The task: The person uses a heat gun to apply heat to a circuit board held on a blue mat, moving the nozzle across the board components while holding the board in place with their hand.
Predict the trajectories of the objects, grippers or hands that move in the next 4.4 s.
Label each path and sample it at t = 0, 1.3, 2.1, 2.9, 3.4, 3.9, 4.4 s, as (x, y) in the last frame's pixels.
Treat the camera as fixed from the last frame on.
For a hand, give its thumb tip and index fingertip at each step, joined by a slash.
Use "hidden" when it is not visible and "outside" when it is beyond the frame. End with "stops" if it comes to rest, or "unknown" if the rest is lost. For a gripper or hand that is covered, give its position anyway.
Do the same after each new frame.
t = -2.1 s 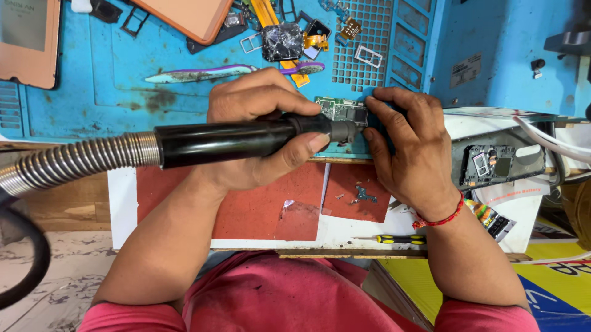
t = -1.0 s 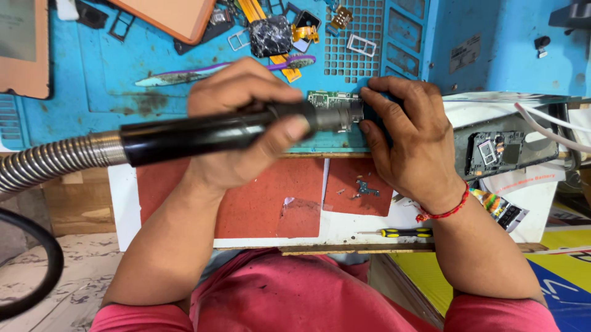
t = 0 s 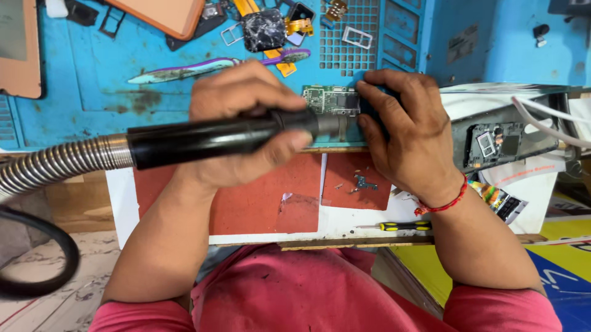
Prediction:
black heat gun with hose: (207, 139) (186, 138) (197, 136) (206, 139) (208, 141) (196, 132) (194, 132)
left hand: (302, 137)/(292, 105) (283, 124)/(276, 98) (286, 123)/(280, 96) (298, 140)/(292, 107) (300, 140)/(292, 107) (290, 121)/(281, 94) (291, 119)/(279, 92)

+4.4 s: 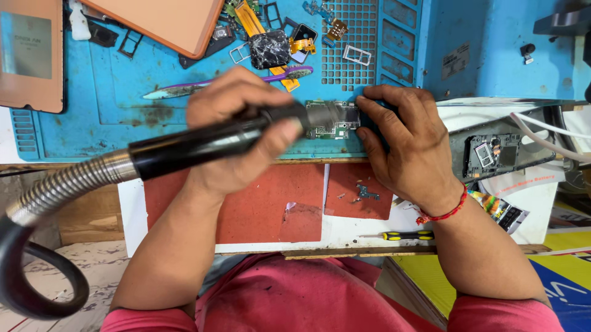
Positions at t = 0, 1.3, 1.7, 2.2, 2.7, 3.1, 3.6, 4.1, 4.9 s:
black heat gun with hose: (205, 143) (195, 139) (215, 151) (209, 155) (212, 151) (213, 146) (212, 142) (214, 147) (209, 142)
left hand: (298, 131)/(286, 105) (282, 109)/(272, 92) (304, 150)/(296, 118) (299, 152)/(292, 121) (301, 147)/(291, 117) (302, 133)/(290, 102) (297, 131)/(287, 105) (301, 140)/(294, 110) (300, 131)/(288, 103)

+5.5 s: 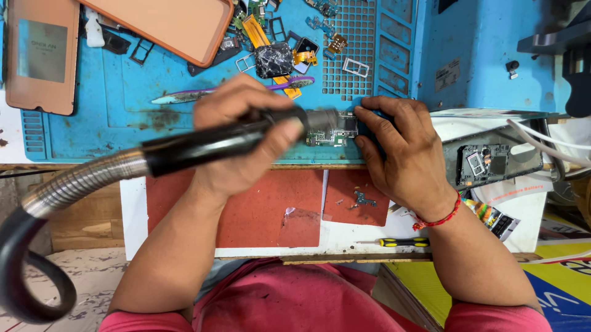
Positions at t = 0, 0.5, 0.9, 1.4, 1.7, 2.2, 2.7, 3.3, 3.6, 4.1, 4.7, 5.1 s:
black heat gun with hose: (212, 144) (205, 143) (221, 151) (224, 153) (227, 153) (227, 156) (222, 152) (217, 148) (217, 147) (221, 155) (212, 146) (215, 147)
left hand: (301, 131)/(289, 107) (299, 133)/(288, 111) (303, 142)/(294, 117) (306, 153)/(297, 128) (311, 151)/(302, 124) (307, 155)/(300, 130) (304, 154)/(297, 127) (300, 136)/(291, 114) (301, 137)/(292, 117) (304, 154)/(297, 127) (302, 141)/(291, 118) (302, 139)/(293, 115)

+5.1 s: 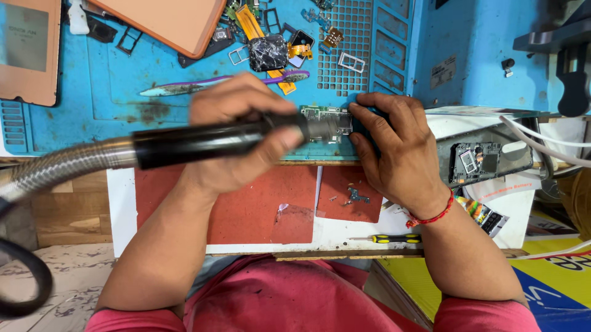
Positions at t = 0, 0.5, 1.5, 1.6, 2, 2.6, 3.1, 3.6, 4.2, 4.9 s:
black heat gun with hose: (207, 141) (190, 131) (199, 138) (201, 147) (212, 144) (200, 143) (198, 135) (196, 143) (201, 140) (218, 156)
left hand: (297, 134)/(288, 109) (288, 119)/(280, 102) (290, 129)/(279, 104) (293, 134)/(284, 109) (297, 136)/(284, 114) (290, 131)/(279, 106) (290, 123)/(277, 104) (285, 131)/(277, 109) (290, 131)/(279, 111) (301, 156)/(294, 127)

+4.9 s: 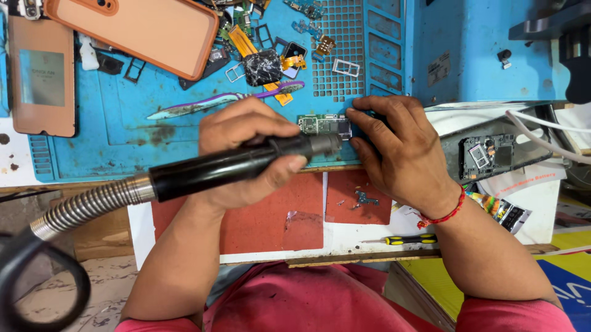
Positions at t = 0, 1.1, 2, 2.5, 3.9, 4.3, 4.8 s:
black heat gun with hose: (220, 168) (211, 164) (212, 156) (213, 159) (203, 157) (213, 160) (201, 157)
left hand: (300, 163)/(292, 134) (293, 156)/(286, 129) (293, 143)/(282, 122) (295, 148)/(284, 122) (290, 142)/(279, 115) (292, 157)/(286, 133) (287, 139)/(277, 115)

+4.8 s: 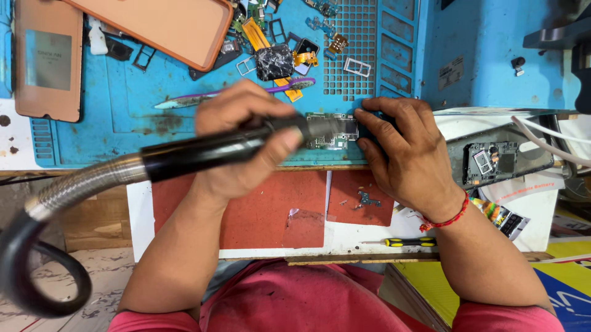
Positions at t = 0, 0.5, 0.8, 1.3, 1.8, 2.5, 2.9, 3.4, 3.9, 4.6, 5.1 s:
black heat gun with hose: (212, 150) (206, 146) (217, 150) (214, 149) (215, 142) (203, 141) (224, 157) (226, 158) (225, 163) (206, 143) (219, 146)
left hand: (300, 136)/(289, 112) (295, 132)/(286, 112) (300, 139)/(291, 116) (295, 135)/(287, 111) (298, 132)/(288, 113) (290, 130)/(283, 115) (300, 160)/(295, 131) (305, 158)/(297, 131) (302, 162)/(295, 134) (291, 128)/(282, 111) (298, 132)/(288, 111)

